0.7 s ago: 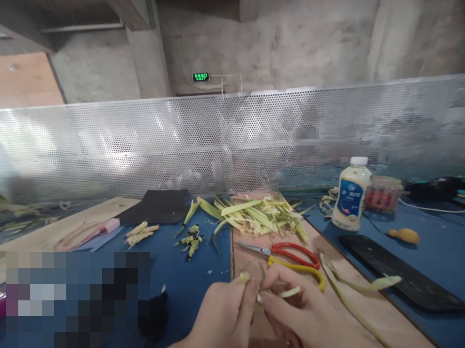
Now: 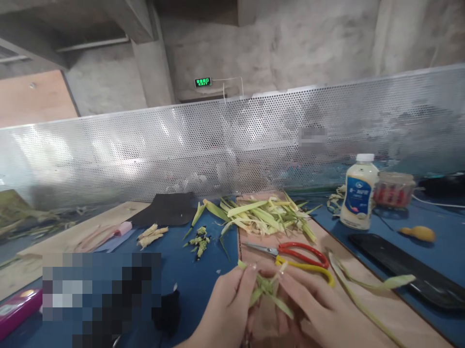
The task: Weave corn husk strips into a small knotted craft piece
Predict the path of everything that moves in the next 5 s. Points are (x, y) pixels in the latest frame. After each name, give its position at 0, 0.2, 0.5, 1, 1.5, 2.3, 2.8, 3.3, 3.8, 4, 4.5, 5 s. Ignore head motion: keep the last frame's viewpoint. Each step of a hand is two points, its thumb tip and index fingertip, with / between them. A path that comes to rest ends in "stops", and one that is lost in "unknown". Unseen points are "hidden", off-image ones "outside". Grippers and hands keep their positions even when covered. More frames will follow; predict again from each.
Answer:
knotted green corn husk piece: (264, 286) (261, 283) (264, 285) (269, 275) (271, 292) (275, 321) (259, 282) (257, 278) (259, 269) (261, 266) (263, 273) (268, 276)
left hand: (256, 265)/(256, 298) (254, 262)/(253, 296) (257, 268)/(259, 295) (264, 272)/(266, 294) (273, 280)/(276, 290) (291, 318)/(298, 316) (270, 275)/(265, 280) (269, 276)/(262, 280) (260, 260)/(262, 267) (263, 267)/(268, 262) (268, 280)/(269, 272) (272, 283)/(273, 277)

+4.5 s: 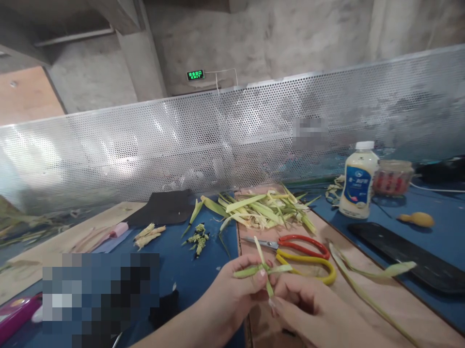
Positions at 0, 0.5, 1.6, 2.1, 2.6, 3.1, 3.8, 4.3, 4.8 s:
knotted green corn husk piece: (264, 270) (269, 271) (274, 299) (259, 275) (257, 276) (219, 251) (249, 272) (244, 273) (244, 273)
left hand: (270, 276)/(270, 268) (275, 280)/(275, 274) (283, 292)/(280, 292) (271, 274)/(270, 273) (274, 280)/(270, 278) (243, 258)/(245, 236) (244, 276)/(254, 270) (255, 293)/(262, 297) (215, 235)/(220, 236)

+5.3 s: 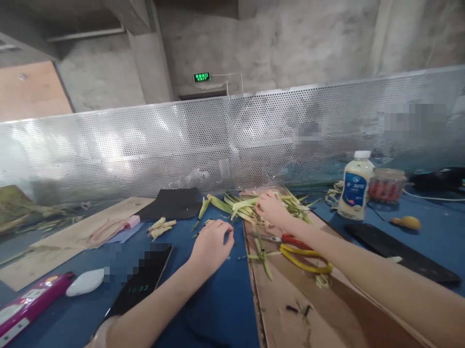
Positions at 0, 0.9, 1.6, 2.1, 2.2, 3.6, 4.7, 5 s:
pale corn husk strip with curled tip: (251, 205) (239, 252) (231, 235) (219, 230) (218, 230) (226, 250) stops
long pale corn husk strip: hidden hidden hidden hidden hidden (264, 173) (250, 197) (241, 220)
left hand: (231, 233)/(236, 233) (232, 218)/(240, 224) (219, 213)/(226, 215) (208, 208)/(214, 207) (207, 208)/(212, 205) (234, 227)/(239, 223) (229, 223)/(232, 215) (231, 222)/(232, 209)
right hand: (253, 206)/(256, 206) (246, 264)/(244, 277) (249, 257)/(252, 271) (272, 212)/(263, 221) (268, 202)/(268, 209) (270, 175)/(267, 180) (264, 191)/(265, 196) (254, 216)/(253, 219)

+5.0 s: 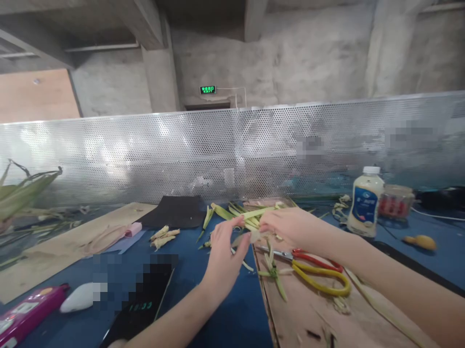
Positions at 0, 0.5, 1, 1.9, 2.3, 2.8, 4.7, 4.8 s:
long pale corn husk strip: (254, 232) (249, 224) (238, 233) (248, 239) (255, 249) (258, 258) (257, 283) (255, 286)
left hand: (245, 234)/(245, 220) (245, 228)/(252, 239) (239, 225)/(247, 231) (249, 231)/(254, 245) (255, 237)/(258, 259) (255, 241)/(256, 262) (260, 248)/(267, 246) (262, 252)/(271, 253)
right hand: (269, 229)/(267, 232) (263, 226)/(260, 222) (290, 195)/(289, 199) (263, 234)/(264, 236) (261, 243)/(261, 250) (272, 226)/(273, 235) (283, 243)/(292, 242) (274, 225)/(275, 231)

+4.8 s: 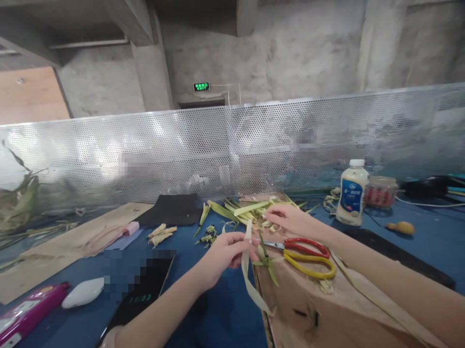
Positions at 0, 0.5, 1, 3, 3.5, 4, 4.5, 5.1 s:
red and yellow scissors: (292, 250) (292, 250) (292, 250) hidden (276, 221) (270, 227) stops
long pale corn husk strip: (246, 274) (243, 277) (245, 280) (233, 272) stops
left hand: (253, 242)/(261, 243) (254, 245)/(265, 249) (257, 243)/(267, 253) (239, 225)/(249, 234) (238, 223)/(247, 231) stops
right hand: (265, 217)/(266, 223) (253, 221)/(250, 231) (253, 229)/(254, 241) unknown

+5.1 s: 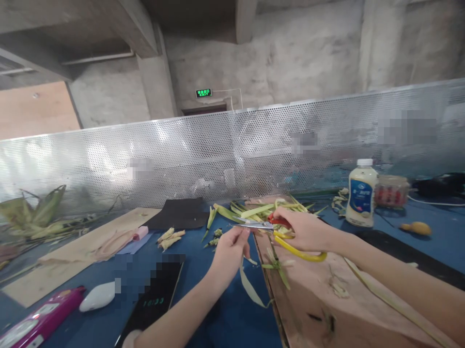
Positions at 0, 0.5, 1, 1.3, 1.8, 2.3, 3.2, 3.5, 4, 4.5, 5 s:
red and yellow scissors: (280, 230) (280, 229) (280, 229) (280, 230) (280, 230) (279, 230) (279, 230) (280, 230) (279, 231) (278, 230) (283, 212)
left hand: (249, 228)/(256, 231) (247, 227)/(254, 233) (246, 226)/(254, 234) (246, 227)/(250, 241) (244, 226)/(248, 241) (244, 226)/(253, 231) (247, 228)/(253, 236) (248, 229)/(254, 240) (247, 229)/(253, 242) (248, 230)/(255, 236) (246, 226)/(254, 232)
right hand: (277, 238)/(273, 222) (278, 235)/(276, 224) (278, 234)/(279, 225) (278, 234)/(277, 224) (278, 233)/(278, 224) (277, 233)/(280, 225) (278, 234)/(276, 223) (279, 236)/(275, 223) (278, 236)/(273, 223) (277, 235)/(275, 223) (277, 217)/(285, 213)

